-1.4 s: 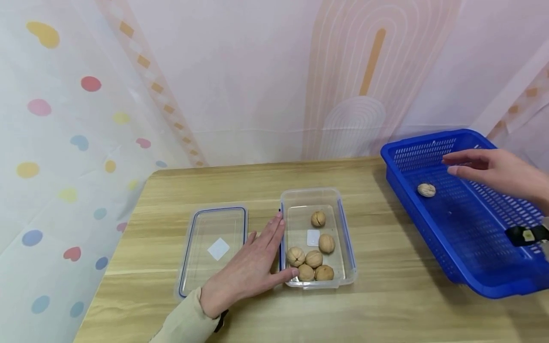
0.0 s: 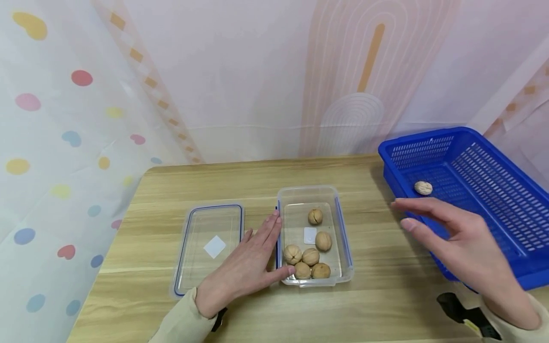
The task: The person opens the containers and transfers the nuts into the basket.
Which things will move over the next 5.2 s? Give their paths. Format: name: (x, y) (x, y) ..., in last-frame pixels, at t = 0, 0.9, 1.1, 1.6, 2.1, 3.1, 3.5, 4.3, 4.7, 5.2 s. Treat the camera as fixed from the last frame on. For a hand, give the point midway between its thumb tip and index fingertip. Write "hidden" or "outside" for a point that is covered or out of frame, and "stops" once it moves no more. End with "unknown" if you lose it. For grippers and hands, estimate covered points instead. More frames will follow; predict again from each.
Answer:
brown walnut with dark crack: (316, 217) (316, 217) (316, 217) (316, 217) (316, 217) (315, 218) (314, 216) (318, 209) (327, 214) (342, 217)
right hand: (384, 211) (321, 205) (317, 204) (306, 207) (302, 212) (301, 217) (300, 214) (304, 208) (317, 212) (332, 216)

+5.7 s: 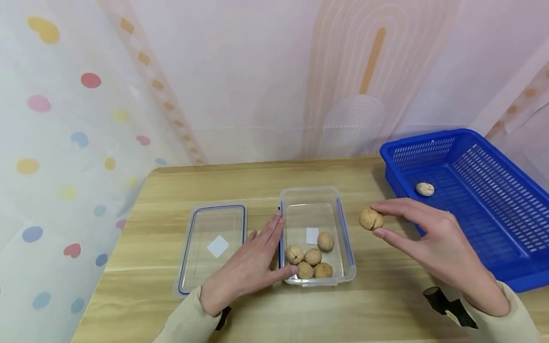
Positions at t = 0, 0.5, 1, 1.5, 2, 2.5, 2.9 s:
brown walnut with dark crack: (371, 219) (422, 207) (457, 186) (467, 171) (463, 166) (454, 169) (449, 179)
right hand: (360, 221) (406, 209) (446, 181) (457, 166) (450, 162) (442, 166) (436, 174)

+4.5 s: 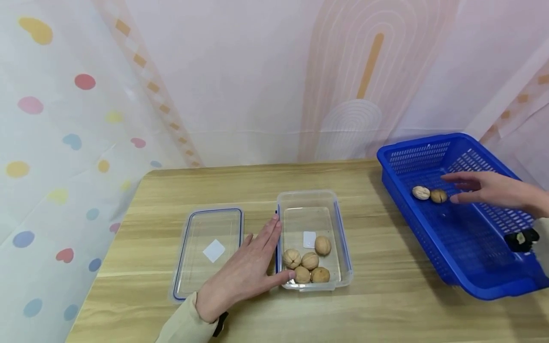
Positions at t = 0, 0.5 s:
right hand: (429, 188) (438, 176)

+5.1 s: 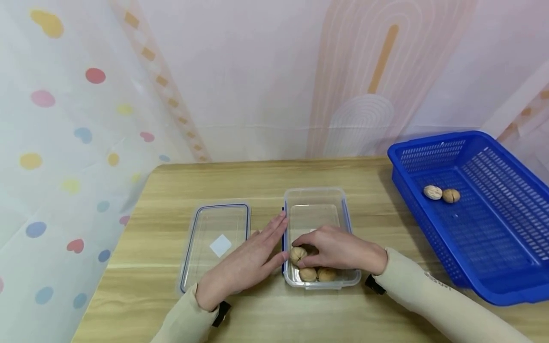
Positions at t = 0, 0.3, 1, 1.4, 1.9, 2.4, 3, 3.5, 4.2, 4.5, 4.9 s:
pale tan walnut: (298, 255) (299, 256) (308, 254) (316, 252) (332, 245) (347, 241) (383, 237) (423, 233) (473, 205) (488, 195) (490, 187)
right hand: (281, 255) (283, 254) (292, 251) (302, 248) (320, 243) (337, 239) (371, 238) (410, 233) (461, 196) (476, 186) (484, 178)

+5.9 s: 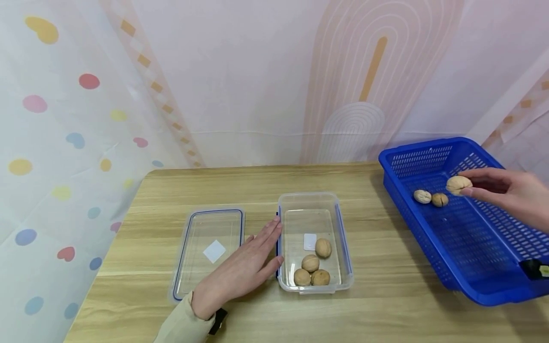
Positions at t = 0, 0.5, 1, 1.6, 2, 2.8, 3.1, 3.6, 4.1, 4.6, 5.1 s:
pale tan walnut: (459, 186) (442, 189) (434, 200) (431, 208) (429, 211) (428, 217) stops
right hand: (445, 182) (428, 185) (419, 195) (415, 204) (415, 208) (418, 206) (425, 196) (427, 189) (400, 207) (370, 224) (342, 230)

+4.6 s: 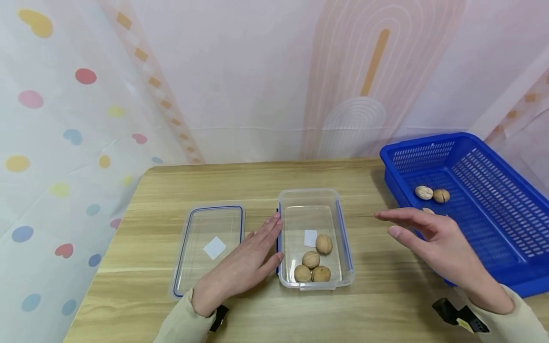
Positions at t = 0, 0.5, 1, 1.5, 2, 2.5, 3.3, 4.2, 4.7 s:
right hand: (371, 221) (342, 227) (322, 236) (311, 242) (310, 242) (310, 244) (310, 246) (307, 242) (305, 237)

